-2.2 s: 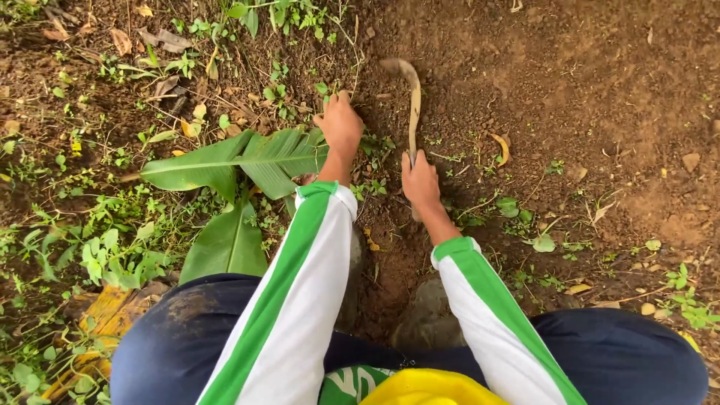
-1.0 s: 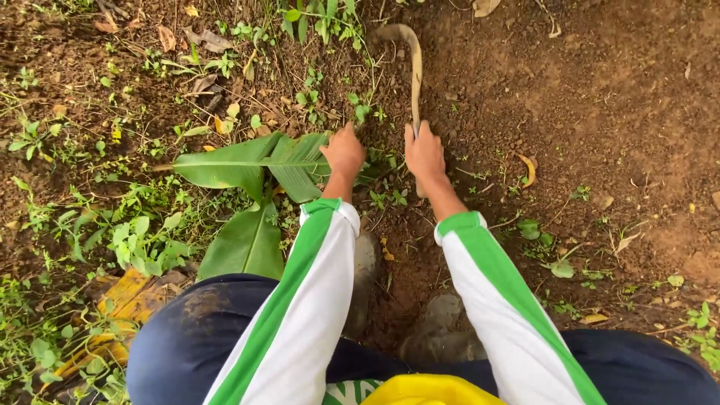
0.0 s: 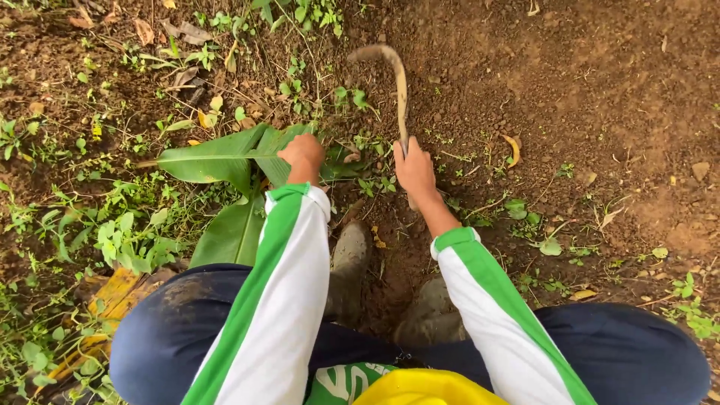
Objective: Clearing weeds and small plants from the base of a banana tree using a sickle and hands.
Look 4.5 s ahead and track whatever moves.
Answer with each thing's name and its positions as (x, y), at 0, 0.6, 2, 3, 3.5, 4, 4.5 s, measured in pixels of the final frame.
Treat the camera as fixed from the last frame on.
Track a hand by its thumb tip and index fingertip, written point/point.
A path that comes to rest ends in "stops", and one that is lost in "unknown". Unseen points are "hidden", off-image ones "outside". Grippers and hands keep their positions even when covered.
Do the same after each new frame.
curved sickle with wooden handle: (402, 113) (401, 117) (402, 124) (399, 136) (411, 122) (395, 126) (411, 120)
left hand: (309, 147)/(311, 149) (330, 57)/(329, 43) (345, 124)/(341, 111) (345, 168)/(327, 140) (339, 171)/(330, 144) (335, 176)/(332, 146) (337, 178)/(332, 146)
right hand: (395, 142)/(400, 152) (403, 151)/(411, 159) (404, 151)/(414, 148) (406, 163)/(418, 159) (413, 151)/(425, 147) (404, 153)/(415, 155) (415, 152)/(427, 148)

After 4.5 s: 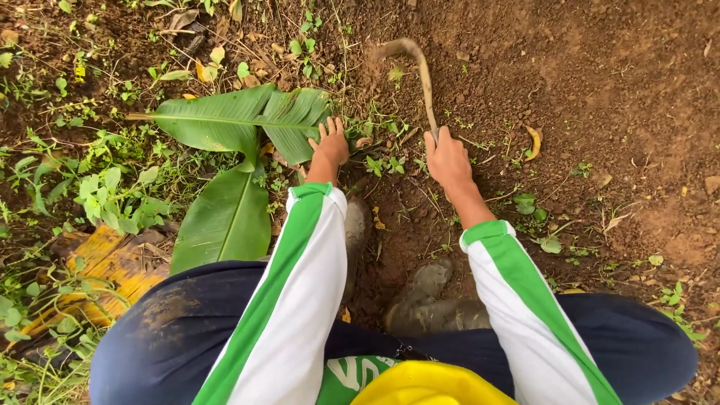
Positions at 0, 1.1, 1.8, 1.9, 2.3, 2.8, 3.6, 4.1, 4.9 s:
curved sickle with wooden handle: (429, 101) (448, 115) (437, 98) (440, 107) (437, 117) (443, 130) (426, 125) (424, 140) (475, 121)
left hand: (340, 154)/(338, 120) (339, 155)/(337, 120) (337, 155)/(337, 120) (337, 154)/(337, 120) (338, 155)/(339, 120) (338, 155)/(339, 120) (371, 141)/(359, 111) (368, 133)/(355, 106) (397, 113)/(392, 78)
right hand: (429, 136)/(441, 133) (445, 144)/(456, 143) (430, 133)/(439, 136) (436, 139)/(444, 141) (431, 148)/(442, 147) (438, 156)/(448, 156) (421, 153)/(425, 165) (421, 168)/(428, 170) (447, 153)/(443, 167)

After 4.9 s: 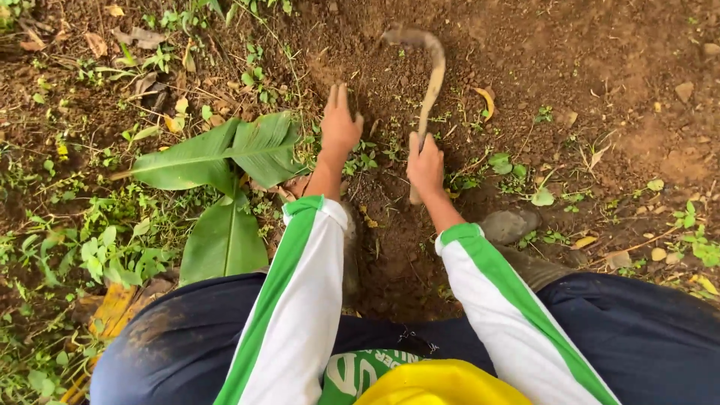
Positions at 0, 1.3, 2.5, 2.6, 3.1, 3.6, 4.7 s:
curved sickle with wooden handle: (429, 101) (408, 124) (413, 118) (414, 115) (424, 110) (399, 117) (394, 146)
left hand: (356, 114)/(342, 84) (352, 134)/(340, 108) (348, 79)/(355, 80) (346, 81)/(357, 82) (349, 88)/(360, 84) (354, 83)/(361, 82) (322, 116)/(324, 114)
right hand: (411, 138)/(413, 153) (397, 157)/(402, 166) (399, 154)/(403, 168) (400, 150)/(403, 163) (397, 147)/(397, 157) (390, 151)/(391, 161) (391, 170)/(398, 175)

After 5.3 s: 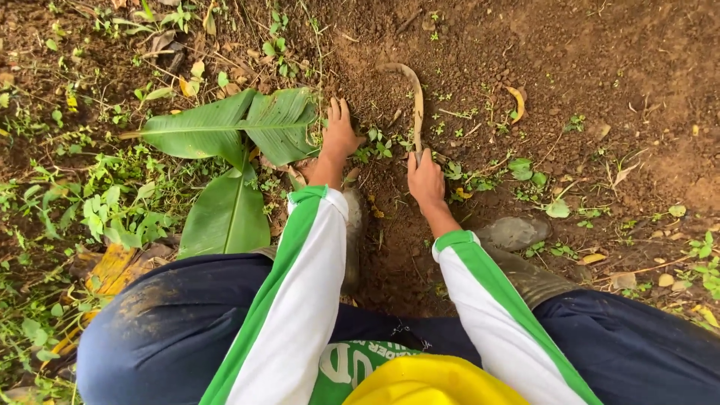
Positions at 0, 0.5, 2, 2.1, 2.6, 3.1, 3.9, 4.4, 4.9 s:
curved sickle with wooden handle: (417, 121) (469, 92) (464, 117) (460, 124) (452, 132) (447, 119) (465, 140) (454, 139) (453, 141)
right hand: (410, 156)/(422, 155) (448, 129)/(440, 142) (443, 145)/(441, 156) (441, 150)/(438, 161) (437, 157)/(433, 171) (429, 150)/(426, 165) (440, 165)/(431, 177) (431, 168)/(424, 179) (428, 172)/(424, 184)

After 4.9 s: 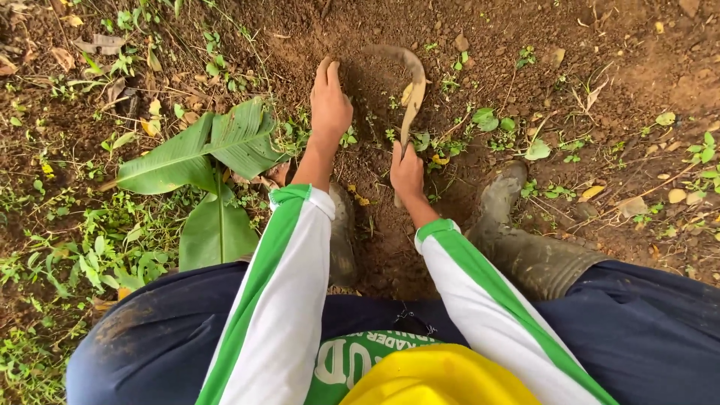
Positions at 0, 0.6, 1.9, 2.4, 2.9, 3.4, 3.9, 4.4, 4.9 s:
curved sickle with wooden handle: (411, 113) (439, 116) (437, 131) (427, 125) (532, 126) (571, 130) (568, 118) (514, 122) (479, 127)
left hand: (333, 96)/(334, 63) (368, 103)/(388, 58) (362, 101)/(363, 64) (356, 97)/(360, 55) (400, 109)/(431, 74) (519, 72)/(562, 58) (534, 70)/(553, 66) outside outside
right hand: (394, 150)/(395, 164) (416, 144)/(410, 160) (419, 153)/(417, 168) (412, 151)/(408, 167) (496, 129)/(470, 139) (525, 140)/(502, 150) (519, 133)/(498, 144) (470, 137)/(451, 145) (440, 128)/(419, 132)

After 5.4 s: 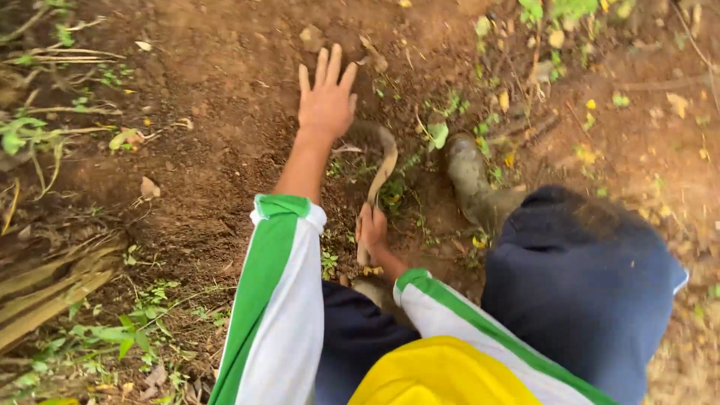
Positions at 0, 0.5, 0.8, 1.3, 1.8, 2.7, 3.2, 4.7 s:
curved sickle with wooden handle: (382, 174) (514, 141) (550, 88) (533, 52) (527, 75) (535, 56) (518, 67) (498, 79)
left hand: (355, 95)/(354, 61) (371, 109)/(372, 66) (384, 121)/(395, 64) (378, 119)/(395, 53) (372, 124)/(396, 62) (368, 125)/(396, 73) (361, 118)/(394, 72) (363, 117)/(394, 71)
right hand: (365, 205)/(362, 221) (485, 140)/(468, 142) (515, 101)/(498, 106) (508, 71)/(490, 78) (509, 81)/(498, 88) (509, 72)/(497, 82) (497, 82)/(488, 91) (475, 98)/(456, 108)

